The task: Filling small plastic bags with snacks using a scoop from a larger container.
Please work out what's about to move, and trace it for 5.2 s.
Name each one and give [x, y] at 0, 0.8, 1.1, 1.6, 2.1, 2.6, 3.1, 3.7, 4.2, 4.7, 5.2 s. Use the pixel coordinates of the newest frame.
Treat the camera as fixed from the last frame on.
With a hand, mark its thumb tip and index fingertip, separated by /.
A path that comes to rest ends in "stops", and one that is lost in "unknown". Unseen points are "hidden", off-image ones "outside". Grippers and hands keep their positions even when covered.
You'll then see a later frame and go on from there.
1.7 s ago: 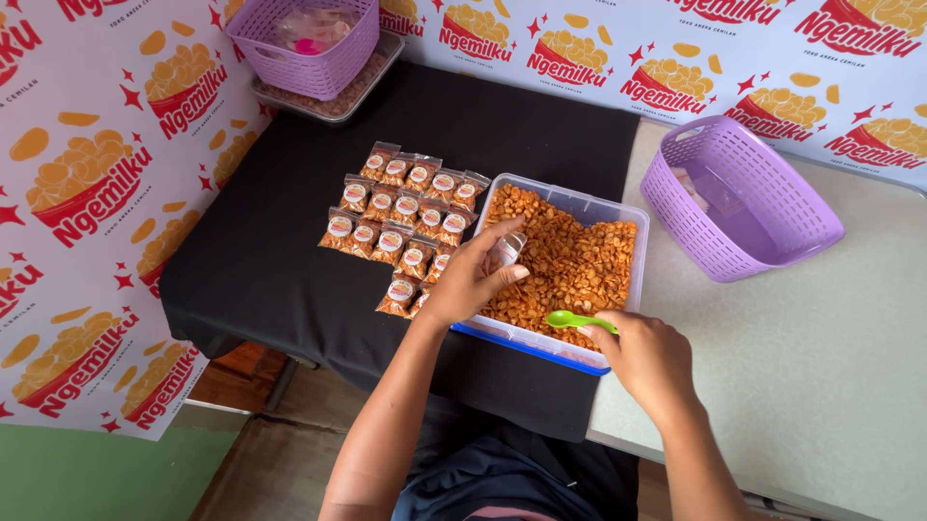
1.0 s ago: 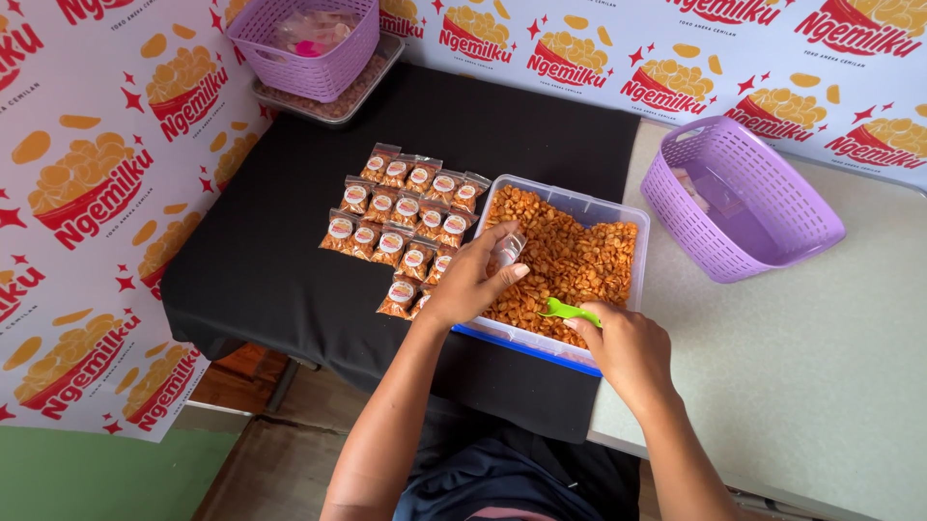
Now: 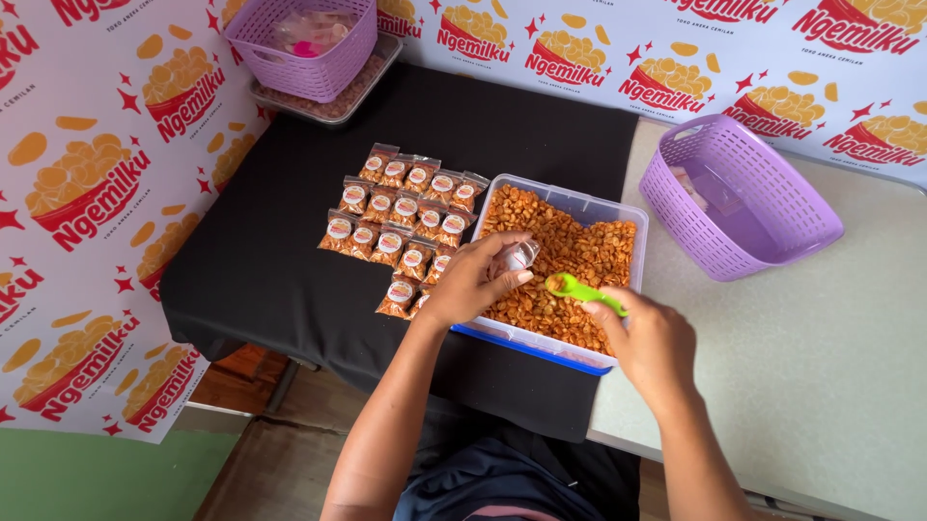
green plastic scoop: [585, 292] [565, 254] [565, 258] [558, 261] [558, 262] [578, 252] [571, 287] [566, 293] stops
small clear plastic bag with round label: [516, 258] [513, 262] [514, 265] [515, 267] [516, 266] [513, 252] [508, 253] [490, 254] [494, 261] [493, 252] [499, 255]
left hand: [529, 277]/[530, 237] [530, 278]/[533, 242] [533, 279]/[536, 242] [532, 283]/[533, 245] [532, 285]/[536, 244] [520, 267]/[532, 236] [517, 264]/[529, 236] [511, 270]/[505, 217] [527, 291]/[503, 254] [501, 275]/[493, 235] [528, 278]/[519, 248]
right hand: [589, 307]/[598, 295] [573, 274]/[584, 252] [571, 278]/[587, 253] [568, 281]/[578, 259] [577, 277]/[578, 263] [589, 274]/[598, 253] [573, 302]/[583, 282] [569, 309]/[578, 290] stops

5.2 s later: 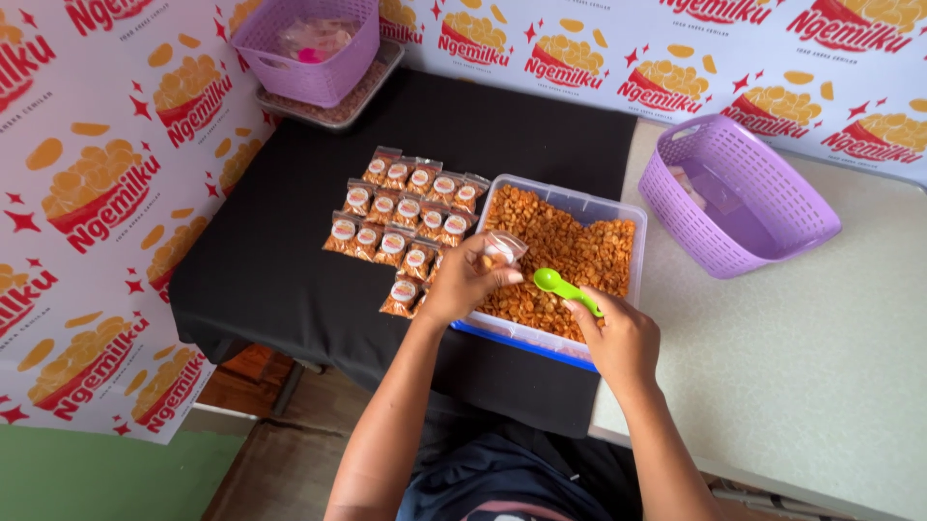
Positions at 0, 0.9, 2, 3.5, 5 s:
left hand: [529, 275]/[519, 246] [521, 280]/[511, 259] [521, 274]/[510, 264] [522, 272]/[498, 246] [522, 268]/[502, 244]

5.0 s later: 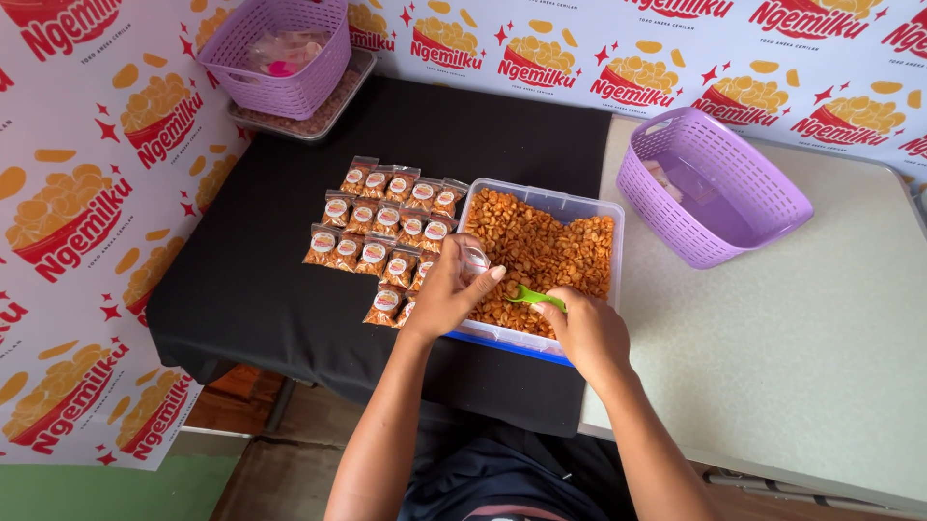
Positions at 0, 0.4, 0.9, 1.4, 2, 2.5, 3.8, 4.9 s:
green plastic scoop: [537, 297] [540, 292] [548, 268] [521, 266] [514, 265] [550, 265] [541, 287] [549, 289]
small clear plastic bag with round label: [472, 262] [477, 263] [484, 269] [485, 272] [484, 276] [486, 281] [491, 270] [488, 272]
left hand: [500, 274]/[480, 251] [503, 281]/[490, 260] [508, 284]/[503, 251] [510, 286]/[500, 257] [509, 305]/[499, 266] [506, 311]/[500, 273] [513, 293]/[502, 269] [506, 283]/[502, 270]
right hand: [542, 303]/[548, 299] [545, 302]/[552, 293] [560, 282]/[566, 266] [533, 284]/[539, 263] [536, 281]/[528, 266] [560, 280]/[566, 258] [548, 298]/[551, 279] [551, 303]/[561, 282]

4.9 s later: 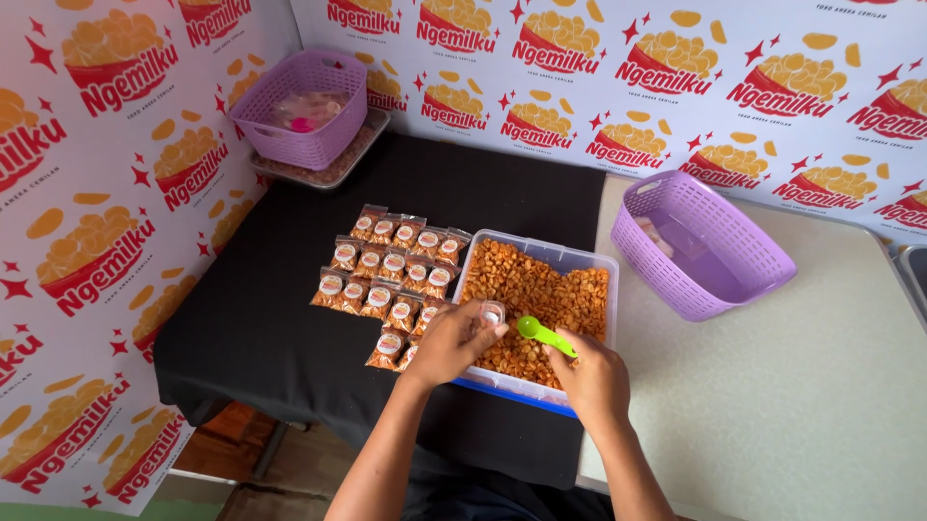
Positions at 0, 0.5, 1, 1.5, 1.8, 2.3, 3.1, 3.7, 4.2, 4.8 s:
green plastic scoop: [547, 336] [566, 343] [546, 343] [545, 340] [542, 343] [541, 341] [526, 326] [519, 325] [531, 338] [535, 334]
small clear plastic bag with round label: [490, 317] [484, 317] [487, 321] [489, 324] [488, 327] [488, 324] [489, 329] [490, 334] [460, 314] [470, 316]
left hand: [506, 328]/[502, 315] [502, 333]/[490, 315] [507, 339]/[499, 316] [511, 342]/[500, 315] [510, 341]/[499, 317] [510, 343]/[498, 318] [512, 343]/[490, 333] [513, 347]/[486, 337] [483, 321]/[471, 308] [509, 337]/[484, 305]
right hand: [550, 349]/[559, 329] [568, 357]/[574, 333] [550, 354]/[549, 347] [542, 351]/[549, 332] [541, 353]/[543, 338] [542, 351]/[544, 336] [537, 346]/[540, 318] [538, 345]/[528, 314] [538, 357]/[541, 328] [540, 351]/[545, 328]

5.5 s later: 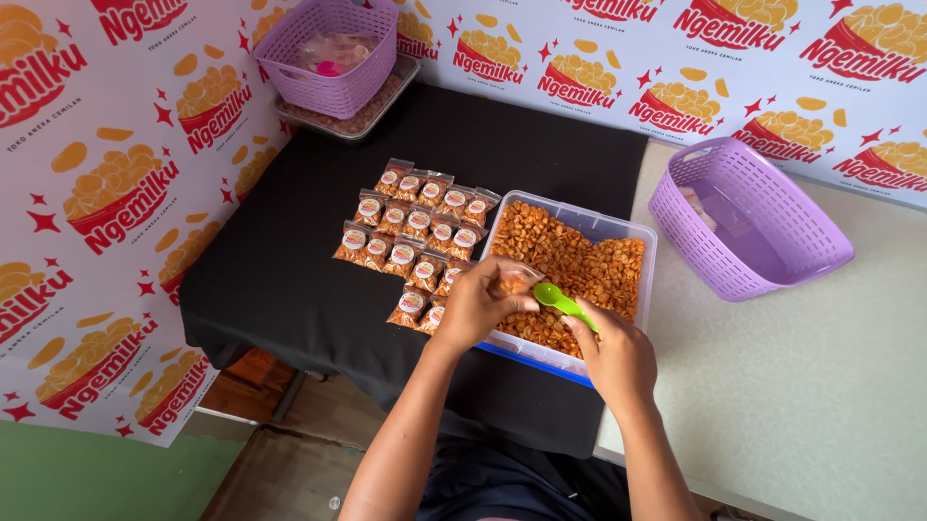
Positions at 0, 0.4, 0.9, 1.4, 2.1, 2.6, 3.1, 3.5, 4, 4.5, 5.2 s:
green plastic scoop: [565, 304] [564, 304] [564, 306] [555, 332] [556, 311] [553, 314] [551, 314] [561, 306] [575, 277] [556, 280] [539, 285]
left hand: [542, 308]/[529, 272] [542, 319]/[523, 286] [540, 307]/[519, 269] [534, 303]/[528, 273] [533, 297]/[516, 268] [534, 298]/[522, 278] [534, 298]/[521, 276] [532, 296]/[521, 279] [534, 296]/[525, 282] [536, 300]/[523, 283] [539, 305]/[517, 288]
right hand: [568, 322]/[576, 298] [567, 322]/[576, 298] [568, 323]/[574, 299] [566, 336]/[559, 328] [562, 318]/[561, 313] [556, 320]/[554, 312] [556, 321]/[551, 314] [567, 315]/[564, 302] [587, 292]/[587, 273] [567, 297]/[570, 275] [565, 302]/[548, 278]

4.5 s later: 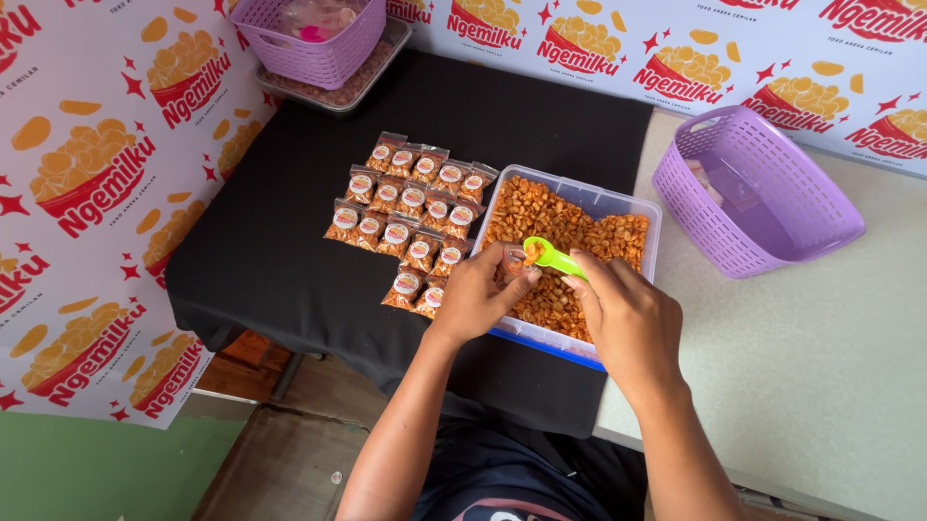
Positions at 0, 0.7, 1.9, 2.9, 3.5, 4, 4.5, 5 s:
green plastic scoop: [558, 260] [540, 266] [549, 279] [575, 296] [572, 292] [570, 291] [592, 269] [564, 272]
left hand: [536, 281]/[523, 263] [539, 286]/[517, 268] [539, 303]/[524, 270] [540, 287]/[526, 269] [542, 287]/[527, 271] stops
right hand: [569, 279]/[572, 255] [567, 284]/[549, 258] [564, 292]/[557, 275] [586, 307]/[578, 299] [578, 298]/[574, 291] [574, 299]/[569, 292] [607, 286]/[603, 267] [580, 289]/[574, 264]

